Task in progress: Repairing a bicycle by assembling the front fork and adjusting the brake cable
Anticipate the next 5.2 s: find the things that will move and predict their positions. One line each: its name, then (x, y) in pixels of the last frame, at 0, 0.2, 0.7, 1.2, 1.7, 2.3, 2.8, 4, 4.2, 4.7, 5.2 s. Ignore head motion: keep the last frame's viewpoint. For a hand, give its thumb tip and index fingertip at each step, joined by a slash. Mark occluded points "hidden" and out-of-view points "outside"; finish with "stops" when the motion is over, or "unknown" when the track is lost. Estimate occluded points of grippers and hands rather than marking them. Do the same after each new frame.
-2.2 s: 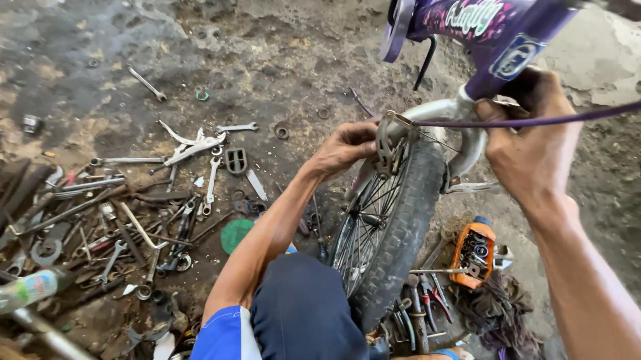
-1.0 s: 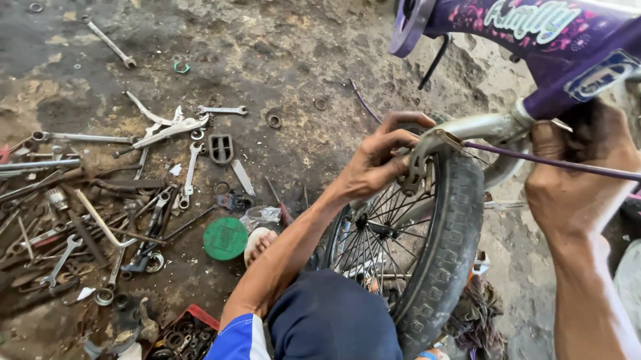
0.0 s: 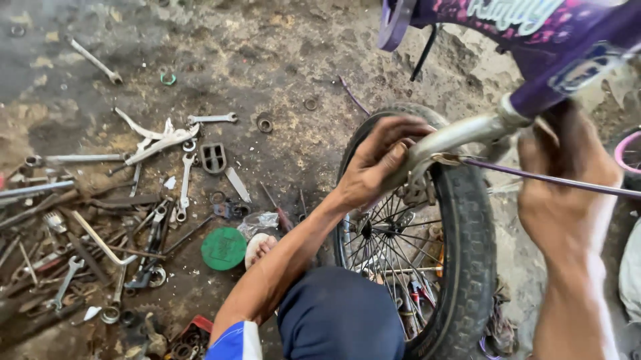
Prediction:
purple child's bicycle: (509, 112) (513, 119) (519, 141) (516, 130) (525, 121) (512, 112) (526, 129) (539, 123) (504, 138) (524, 160) (468, 124)
left hand: (412, 156)/(423, 136) (419, 152)/(436, 129) (492, 217)/(469, 157) (477, 178)/(466, 143) (452, 197)/(462, 186) (448, 191)/(457, 181) (460, 207)/(470, 193) (588, 131)/(568, 32) (527, 131)/(528, 51) (530, 138)/(576, 53) (502, 128)/(507, 68)
right hand: (543, 146)/(549, 113) (453, 286)/(500, 209) (495, 272)/(524, 209) (469, 215)/(511, 191) (477, 193)/(491, 162) (488, 184)/(482, 166) (502, 199)/(482, 192) (481, 212)/(495, 190) (464, 273)/(501, 218) (404, 315)/(460, 266) (427, 286)/(440, 241)

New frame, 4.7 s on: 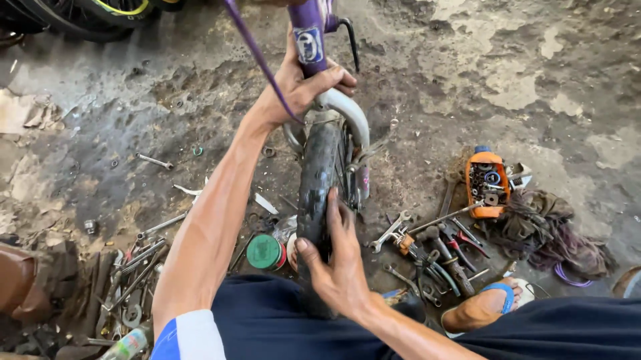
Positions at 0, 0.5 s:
left hand: (339, 79)/(316, 16) (332, 82)/(319, 44)
right hand: (304, 242)/(332, 191) (327, 218)/(332, 182)

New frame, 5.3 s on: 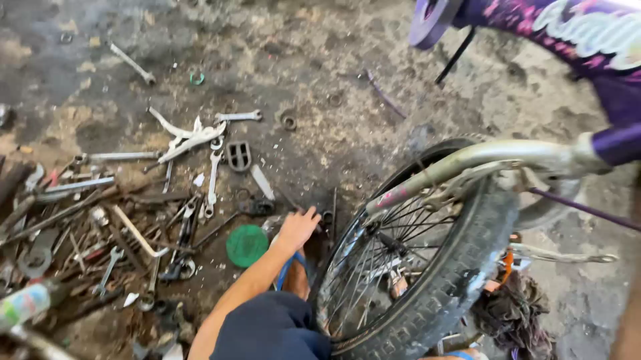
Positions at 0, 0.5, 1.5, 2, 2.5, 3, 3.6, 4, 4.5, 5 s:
purple child's bicycle: hidden (611, 152) (594, 171) (573, 125) (571, 114) (536, 92) (539, 98) (535, 103) (510, 94) (519, 103)
red-handled screwdriver: (299, 210) (318, 197) (636, 245) (544, 251) (547, 237) (514, 193) (506, 199) (528, 213) (510, 197) (479, 219)
left hand: (312, 220)/(315, 214) (301, 149)/(326, 143) (598, 229)/(529, 98) (533, 233)/(551, 100) (565, 203)/(527, 88) (524, 156)/(518, 80) (524, 161)/(522, 88) (531, 164)/(509, 91) (515, 160)/(473, 91) (523, 167)/(484, 100)

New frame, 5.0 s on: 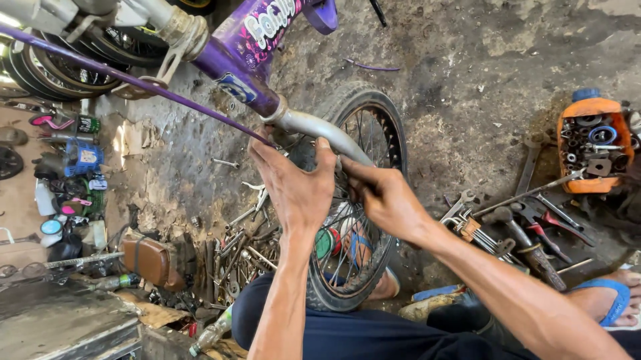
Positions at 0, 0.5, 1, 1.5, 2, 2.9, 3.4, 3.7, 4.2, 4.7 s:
purple child's bicycle: (280, 115) (282, 116) (278, 120) (276, 122) (282, 118) (273, 121) (264, 124) (270, 127) stops
red-handled screwdriver: (366, 183) (382, 166) (373, 173) (418, 118) (373, 175) (417, 125) (416, 131) (414, 125) (427, 122) (420, 136)
left hand: (325, 143)/(266, 128) (328, 146)/(264, 138) (318, 145)/(257, 137) (319, 150)/(260, 138) (324, 149)/(267, 132) (315, 148)/(255, 133) (304, 149)/(246, 138) (314, 151)/(252, 140) (317, 160)/(264, 136) (316, 164)/(265, 143)
right hand: (358, 184)/(338, 162) (379, 167)/(353, 161) (377, 172)/(337, 165) (374, 157)/(342, 166) (371, 180)/(352, 171) (377, 156)/(333, 166) (364, 157)/(327, 167) (372, 157)/(333, 168) (392, 167)/(343, 167) (373, 170)/(331, 177)

